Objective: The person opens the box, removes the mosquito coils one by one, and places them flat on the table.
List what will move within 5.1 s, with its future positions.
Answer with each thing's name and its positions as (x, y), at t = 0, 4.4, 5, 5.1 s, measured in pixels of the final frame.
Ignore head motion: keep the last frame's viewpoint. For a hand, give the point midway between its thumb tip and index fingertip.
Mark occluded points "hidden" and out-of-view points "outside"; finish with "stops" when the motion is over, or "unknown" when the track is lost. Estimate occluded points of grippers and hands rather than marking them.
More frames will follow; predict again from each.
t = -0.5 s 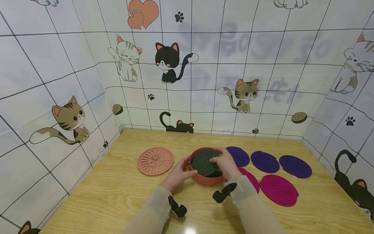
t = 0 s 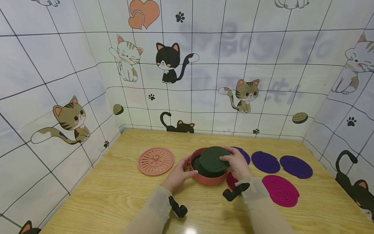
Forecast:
dark green mosquito coil: (215, 159) hidden (316, 193) (316, 193)

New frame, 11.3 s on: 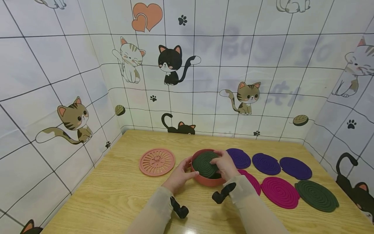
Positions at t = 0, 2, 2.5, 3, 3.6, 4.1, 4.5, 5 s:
dark green mosquito coil: (207, 164) (254, 185) (264, 209) (267, 218) (268, 220) stops
right hand: (215, 157) (261, 178) (269, 197) (270, 205) (271, 205) (271, 200) (250, 179) (225, 159)

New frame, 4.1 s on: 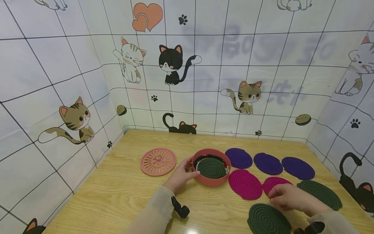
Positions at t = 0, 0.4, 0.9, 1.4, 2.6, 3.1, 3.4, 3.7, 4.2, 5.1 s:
right hand: (273, 200) (251, 179) (226, 159) (219, 154) (216, 155) (216, 156) (217, 155) (218, 152) (220, 151) (218, 156)

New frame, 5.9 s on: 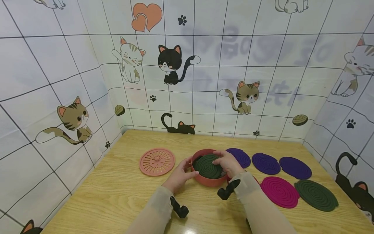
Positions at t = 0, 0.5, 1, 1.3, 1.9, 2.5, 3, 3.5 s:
dark green mosquito coil: (209, 166) (209, 166) (209, 166) (209, 166) (209, 165) (212, 160) (227, 160) (249, 170)
right hand: (216, 157) (215, 158) (215, 158) (215, 158) (216, 158) (222, 153) (235, 154) (257, 163)

